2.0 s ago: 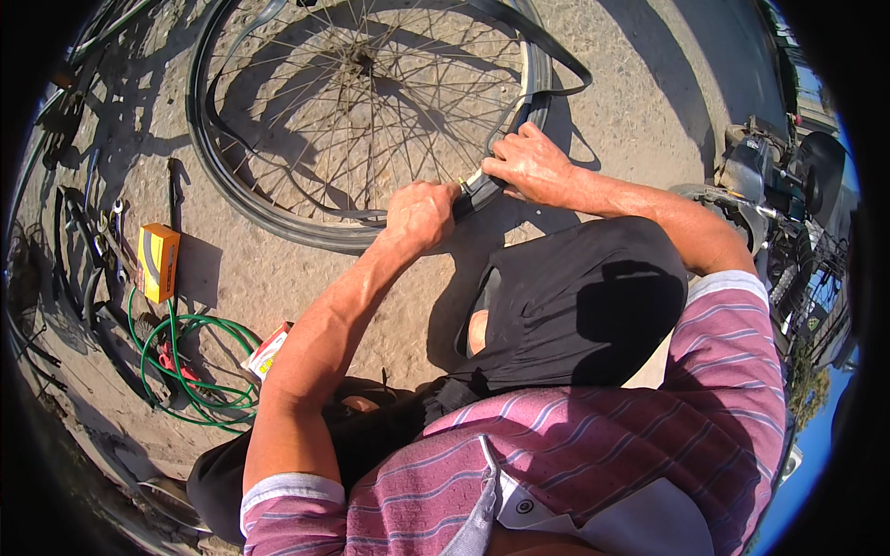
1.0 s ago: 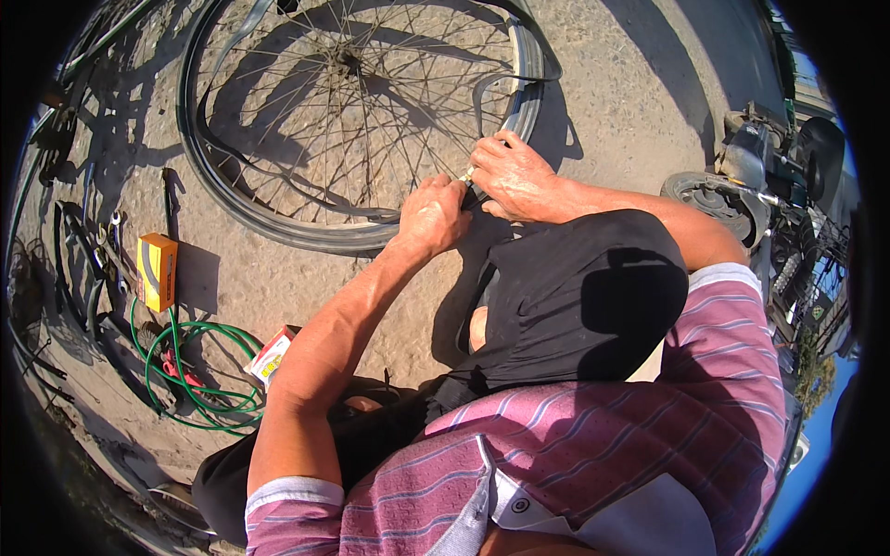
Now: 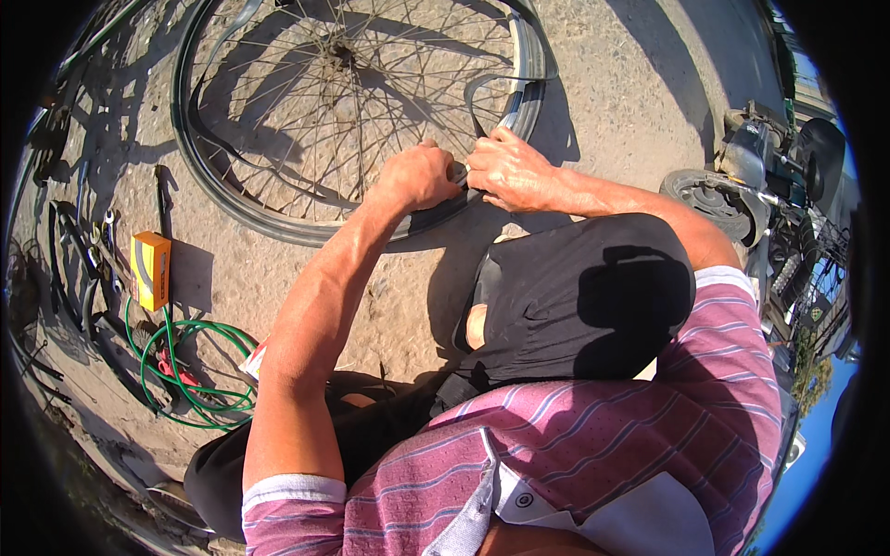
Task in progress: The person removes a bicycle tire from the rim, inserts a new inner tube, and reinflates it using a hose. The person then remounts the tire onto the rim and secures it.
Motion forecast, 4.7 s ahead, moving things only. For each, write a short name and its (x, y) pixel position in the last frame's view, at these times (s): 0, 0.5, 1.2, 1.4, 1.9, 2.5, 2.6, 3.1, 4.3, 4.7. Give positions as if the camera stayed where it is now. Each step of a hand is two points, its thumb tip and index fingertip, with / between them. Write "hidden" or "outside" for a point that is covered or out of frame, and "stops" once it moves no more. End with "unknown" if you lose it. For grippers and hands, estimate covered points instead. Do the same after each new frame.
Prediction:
left hand: (453, 189)/(442, 175) (453, 186)/(444, 175) (446, 185)/(445, 179) (447, 183)/(446, 176) (448, 179)/(446, 175) (452, 170)/(451, 168) (454, 169)/(454, 167) (456, 166)/(457, 163) (365, 220)/(360, 206) (358, 248)/(358, 221)
right hand: (487, 197)/(482, 185) (490, 188)/(489, 180) (481, 191)/(469, 169) (484, 188)/(473, 166) (489, 187)/(480, 165) (467, 180)/(489, 215) (463, 170)/(476, 206) (470, 182)/(475, 189) (461, 212)/(445, 177) (468, 202)/(456, 182)

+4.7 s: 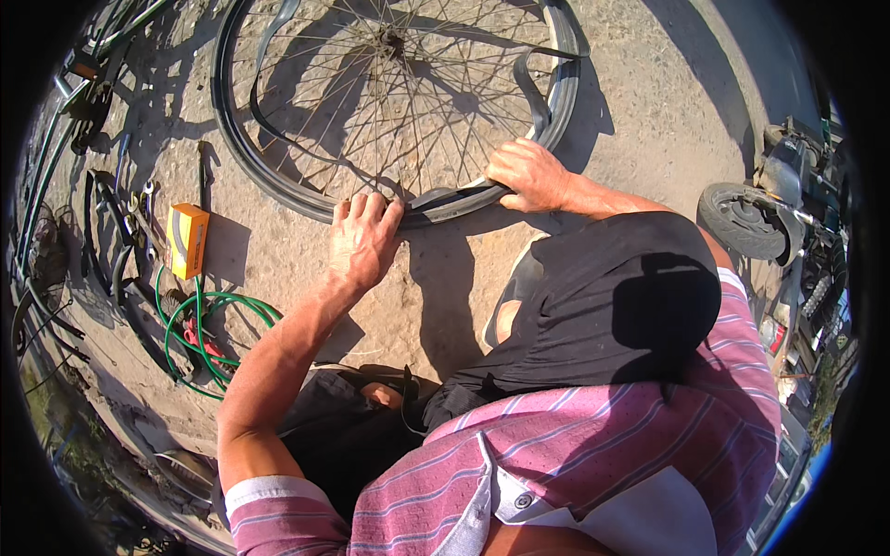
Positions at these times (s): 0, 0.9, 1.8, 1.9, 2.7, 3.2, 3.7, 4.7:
black rubber inner tube: (285, 138) (283, 129) (291, 87) (298, 87) (307, 95) (301, 98) (288, 117) (292, 127)
left hand: (395, 234)/(397, 207) (404, 237)/(399, 208) (410, 235)/(402, 215) (415, 234)/(405, 215) (411, 239)/(401, 215) (396, 224)/(381, 197) (373, 228)/(371, 207) (387, 239)/(378, 220)
right hand: (508, 197)/(496, 176) (505, 207)/(502, 185) (476, 222)/(475, 190) (475, 222)/(475, 193) (489, 217)/(491, 192) (494, 217)/(494, 194) (510, 204)/(510, 181) (495, 215)/(495, 193)

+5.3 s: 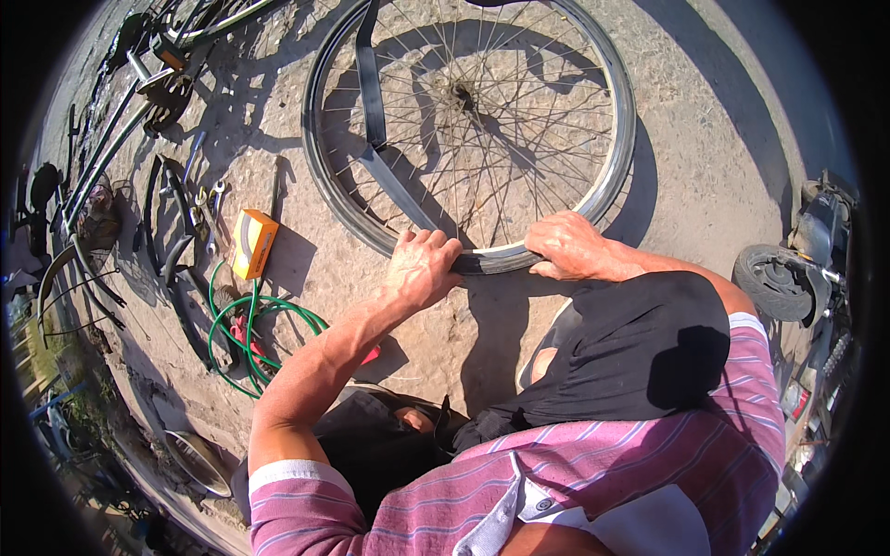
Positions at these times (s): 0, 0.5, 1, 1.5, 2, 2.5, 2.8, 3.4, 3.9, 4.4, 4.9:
black rubber inner tube: (378, 167) (387, 154) (372, 153) (349, 200) (357, 186) (356, 194) (353, 196) (334, 182) (325, 168) (321, 164) (319, 153)
left hand: (456, 281)/(451, 257) (465, 232)/(454, 212) (359, 176)/(344, 178) (467, 283)/(468, 250) (471, 272)/(472, 260) (478, 285)/(473, 260) (466, 283)/(461, 261) (461, 284)/(456, 262) (442, 261)/(439, 258) (455, 286)/(452, 259) (454, 282)/(455, 254)
right hand: (538, 272)/(537, 249) (507, 279)/(505, 263) (527, 275)/(526, 258) (546, 265)/(545, 249) (520, 272)/(519, 250) (514, 279)/(513, 261) (510, 281)/(509, 254) (510, 283)/(507, 255) (518, 280)/(518, 256) (534, 273)/(535, 251) (505, 282)/(502, 259)

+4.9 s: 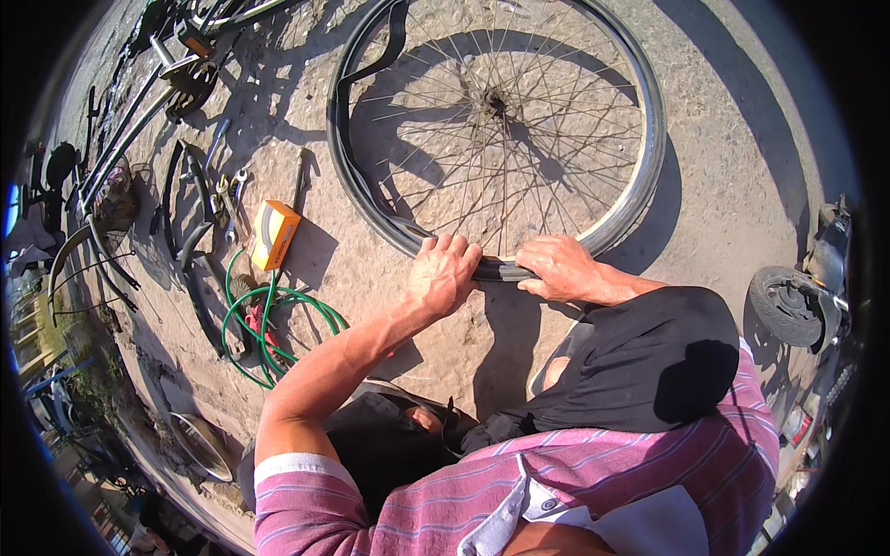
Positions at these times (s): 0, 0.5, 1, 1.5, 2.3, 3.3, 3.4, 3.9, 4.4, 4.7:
black rubber inner tube: (346, 146) (351, 151) (347, 135) (351, 143) (363, 170) (395, 170) (397, 169) (407, 176) (404, 183) (397, 194)
right hand: (526, 287)/(525, 264) (520, 287)/(520, 268) (521, 289)/(521, 267) (523, 288)/(526, 267) (512, 284)/(503, 264) (519, 286)/(512, 266) (518, 286)/(512, 264) (525, 284)/(523, 264) (523, 284)/(526, 264) (511, 284)/(513, 264)

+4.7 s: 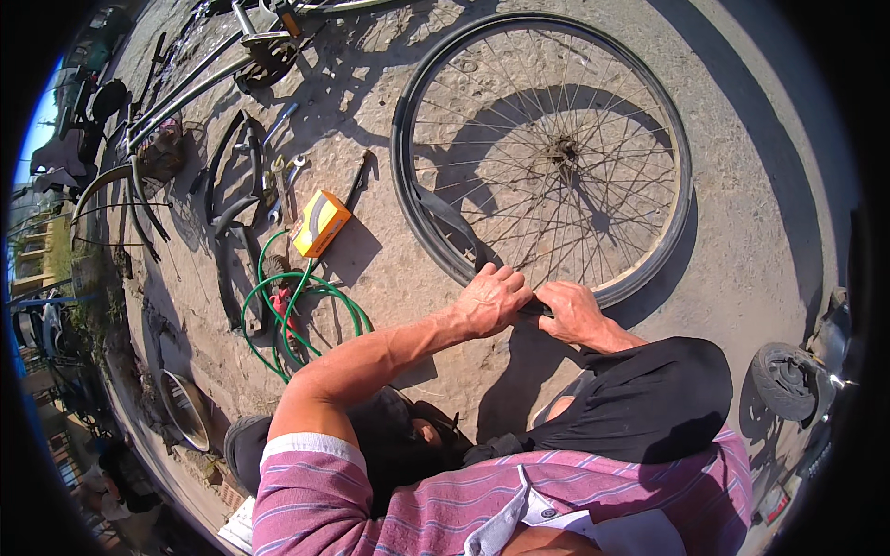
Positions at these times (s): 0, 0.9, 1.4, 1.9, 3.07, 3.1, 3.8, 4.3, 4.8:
spoked bicycle wheel with tire: (562, 152) (565, 152) (563, 151) (558, 148) (564, 150) (566, 152) (550, 138) stops
black rubber inner tube: (448, 214) (437, 223) (450, 245) hidden hidden hidden hidden hidden hidden
left hand: (511, 317)/(516, 298) (503, 315)/(506, 290) (486, 303)/(493, 285) (492, 304)/(496, 288) (518, 301)/(514, 291) (524, 300)/(519, 290) (486, 260)/(481, 255) stops
right hand: (537, 320)/(542, 302) (548, 324)/(551, 303) (546, 322)/(549, 301) (536, 319)/(538, 298) (660, 279)/(662, 277) (655, 278)/(648, 276) (656, 249)/(644, 249) (650, 250)/(638, 252) (656, 258)/(638, 256)

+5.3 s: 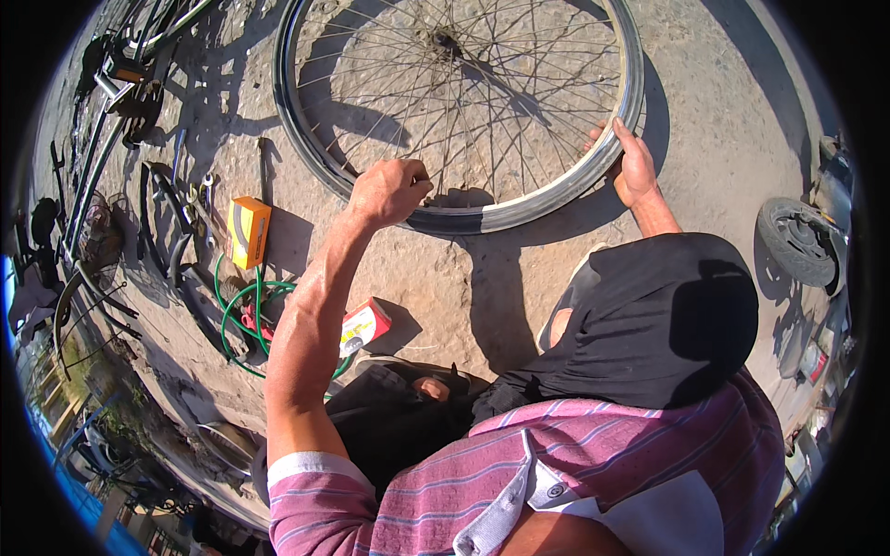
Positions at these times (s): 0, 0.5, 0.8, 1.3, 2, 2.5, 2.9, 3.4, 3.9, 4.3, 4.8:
left hand: (423, 187)/(419, 184) (433, 204)/(422, 205) (430, 204)/(418, 204) (523, 245)/(509, 267) (510, 210)/(511, 202) (494, 220)/(495, 207) (451, 225)/(460, 217) (347, 188)/(367, 192) (290, 138)/(303, 152) (270, 114)/(282, 128) (284, 121)/(290, 137)
right hand: (615, 119)/(597, 125) (619, 104)/(601, 114) (628, 102)/(594, 111) (624, 114)/(592, 124) (617, 133)/(585, 144) (617, 86)/(591, 106) (609, 77)/(598, 100) (618, 73)/(602, 97) (620, 59)/(599, 83) (607, 28)/(598, 52) (608, 40)/(613, 69)

